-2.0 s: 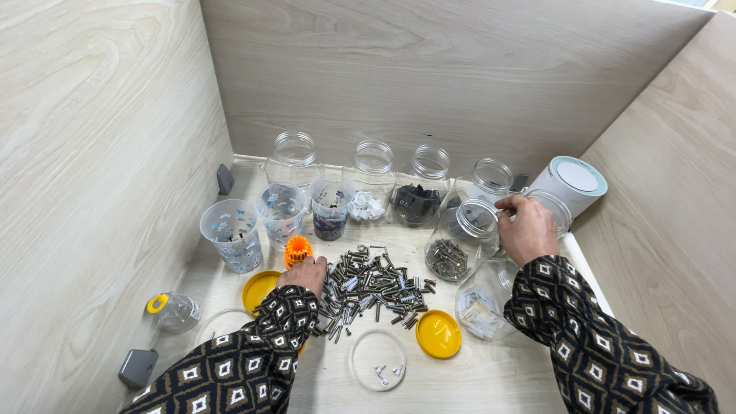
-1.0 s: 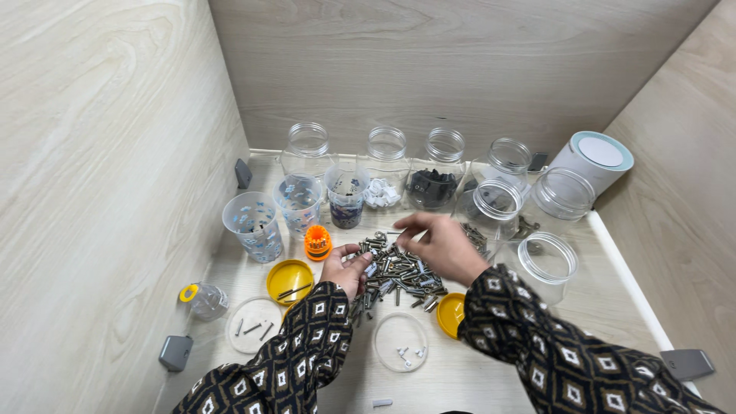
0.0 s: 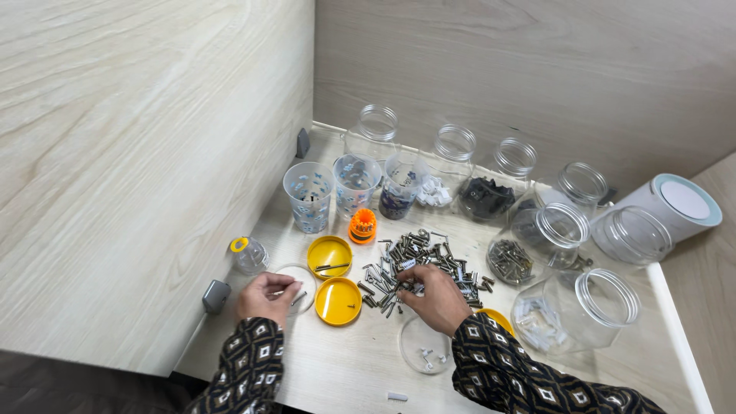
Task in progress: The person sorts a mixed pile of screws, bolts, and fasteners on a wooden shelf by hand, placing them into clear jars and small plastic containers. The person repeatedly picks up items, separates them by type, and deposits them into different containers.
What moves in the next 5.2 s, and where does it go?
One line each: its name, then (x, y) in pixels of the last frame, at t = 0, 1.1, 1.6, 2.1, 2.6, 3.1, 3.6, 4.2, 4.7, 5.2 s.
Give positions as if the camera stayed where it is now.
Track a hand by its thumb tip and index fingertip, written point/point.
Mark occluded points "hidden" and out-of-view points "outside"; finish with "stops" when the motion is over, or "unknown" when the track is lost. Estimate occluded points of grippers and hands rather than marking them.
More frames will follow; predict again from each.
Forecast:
silver bolt: hidden hidden (399, 267) (409, 261) (564, 184) (565, 217) hidden hidden hidden hidden
left hand: (302, 281)/(294, 278) (392, 281)/(395, 271) (388, 276)/(384, 259) (419, 280)/(413, 274) (441, 266)/(442, 267) (437, 279)/(440, 279) (406, 271)/(406, 252) (403, 266)/(407, 254) (409, 269)/(412, 258) (406, 262)/(407, 245)
right hand: (398, 297)/(401, 281) (409, 281)/(409, 273) (407, 275)/(406, 265) (418, 267)/(423, 263) (567, 193)/(566, 179) (572, 222)/(568, 212) (570, 218)/(565, 207) (451, 284)/(444, 271) (440, 309)/(437, 295) (439, 309)/(437, 294)

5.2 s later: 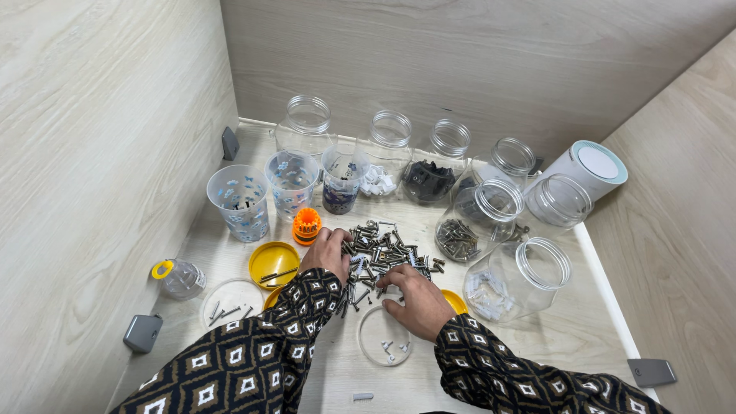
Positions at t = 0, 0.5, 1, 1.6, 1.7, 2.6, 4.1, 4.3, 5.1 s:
dark metal bolt: hidden hidden (380, 283) (456, 188) (498, 170) hidden hidden hidden hidden
left hand: (347, 260)/(347, 241) (351, 246)/(352, 241) (368, 251)/(358, 240) (371, 258)/(364, 238) (360, 259)/(355, 240) (351, 257)/(341, 244) (360, 267)/(353, 233) (364, 273)/(354, 236) (364, 277)/(350, 237)
right hand: (385, 304)/(381, 289) (383, 310)/(380, 293) (383, 295)/(378, 281) (462, 197)/(461, 190) (504, 179)/(504, 172) (462, 216)/(462, 205) (417, 276)/(425, 257) (410, 264)/(418, 258) (441, 230)/(438, 224)

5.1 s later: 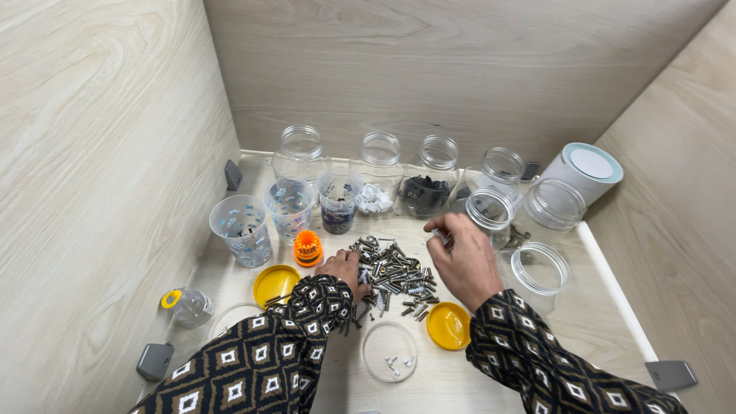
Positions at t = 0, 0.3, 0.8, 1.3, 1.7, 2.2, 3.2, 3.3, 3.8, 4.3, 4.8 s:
white plastic wall plug: (438, 235) (505, 226) (558, 262) (553, 264) (538, 258) hidden hidden hidden hidden hidden hidden
steel screw: hidden hidden hidden hidden hidden hidden (407, 258) (426, 258) (458, 214) (478, 205) hidden
left hand: (369, 292)/(353, 254) (368, 290)/(353, 253) (372, 291)/(354, 252) (371, 289)/(354, 253) (372, 289)/(353, 256) (377, 271)/(355, 250) (409, 262)/(401, 266) (417, 259)/(413, 263) (400, 270)/(392, 266) (370, 290)/(367, 279) (382, 295)/(377, 288)
right hand: (435, 240)/(433, 234) (502, 228)/(496, 227) (555, 264)/(548, 268) (550, 266)/(540, 270) (532, 260)/(525, 256) (531, 256)/(529, 244) (458, 268)/(451, 256) (447, 265)/(442, 243) (461, 220)/(458, 213) (486, 207)/(480, 200) (427, 246)/(421, 239)

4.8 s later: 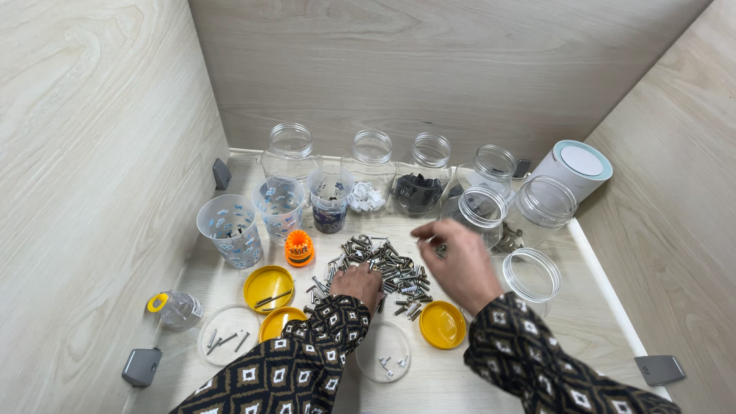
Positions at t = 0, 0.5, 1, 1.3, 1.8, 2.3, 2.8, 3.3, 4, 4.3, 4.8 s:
small metal screw: hidden hidden (388, 273) (392, 269) (464, 205) (486, 204) hidden hidden hidden hidden hidden
white plastic wall plug: hidden hidden hidden hidden hidden hidden hidden (370, 271) (489, 238) (549, 253) hidden
left hand: (376, 297)/(371, 290) (378, 299)/(373, 291) (392, 278)/(383, 274) (390, 269)/(382, 267) (358, 274)/(358, 268) (345, 280)/(345, 269) (352, 284)/(349, 274) (364, 274)/(358, 275) (367, 291)/(355, 273) (365, 291)/(351, 275) (366, 291)/(357, 283)
right hand: (422, 247)/(416, 240) (408, 276)/(404, 270) (402, 282)/(399, 263) (397, 280)/(395, 269) (469, 213)/(467, 204) (493, 211)/(488, 202) (410, 263)/(404, 255) (392, 281)/(389, 264) (485, 242)/(484, 236) (540, 254)/(540, 257) (523, 271)/(520, 270)

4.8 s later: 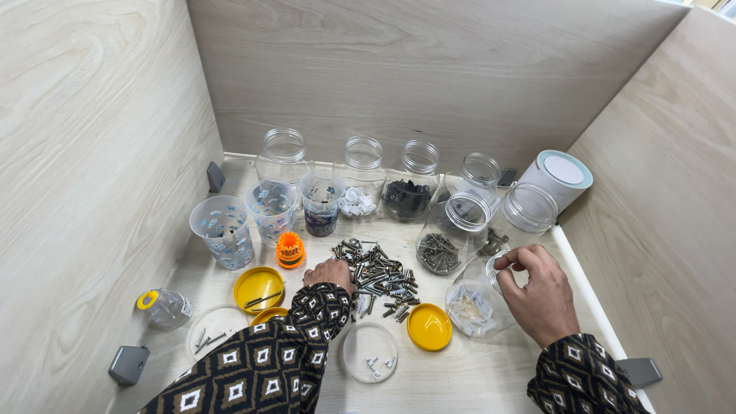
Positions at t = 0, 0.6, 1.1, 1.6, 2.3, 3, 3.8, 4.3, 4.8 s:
white plastic wall plug: hidden hidden (392, 246) (541, 234) (510, 269) hidden hidden hidden hidden
metal bolt: hidden hidden hidden hidden hidden (378, 258) (450, 179) (457, 204) hidden
left hand: (354, 291)/(345, 283) (377, 257)/(375, 254) (372, 254)/(365, 257) (350, 296)/(347, 281) (338, 300)/(345, 286) (377, 268)/(375, 245) (341, 289)/(337, 276) (333, 308)/(335, 293) (333, 299)/(335, 288)
right hand: (503, 270)/(501, 269) (400, 276)/(401, 247) (399, 256)/(405, 251) (536, 237)/(550, 236) (512, 278)/(509, 275) (386, 280)/(381, 255) (454, 186)/(450, 180) (461, 207)/(457, 205) (443, 200)/(439, 197)

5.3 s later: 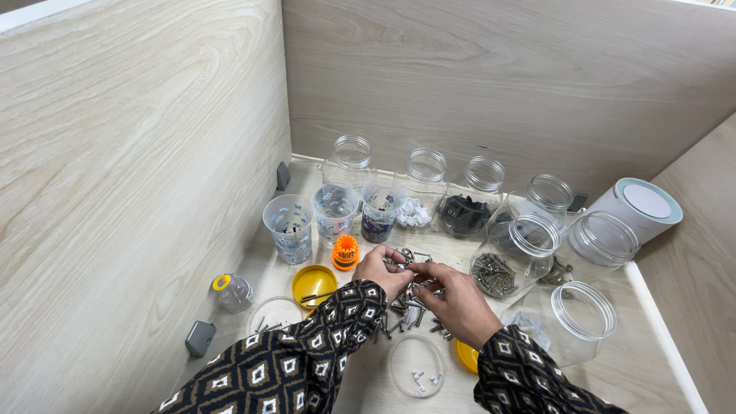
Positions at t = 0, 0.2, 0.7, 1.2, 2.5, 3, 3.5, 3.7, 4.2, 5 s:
metal bolt: (406, 267) (422, 271) (526, 202) (523, 228) hidden hidden hidden hidden hidden hidden
left hand: (409, 277)/(399, 264) (422, 272)/(410, 262) (400, 288)/(392, 280) (377, 309)/(377, 288) (380, 297)/(379, 282) (390, 304)/(380, 272) (366, 311)/(366, 273) (353, 313)/(356, 282) (353, 287)/(352, 286) (384, 279)/(374, 268)
right hand: (419, 292)/(414, 272) (424, 282)/(422, 269) (523, 211)/(524, 205) (522, 234)/(525, 227) (465, 322)/(472, 291) (454, 309)/(454, 286) (442, 295)/(443, 266) (439, 286)/(441, 259) (435, 297)/(437, 271) (401, 289)/(402, 274)

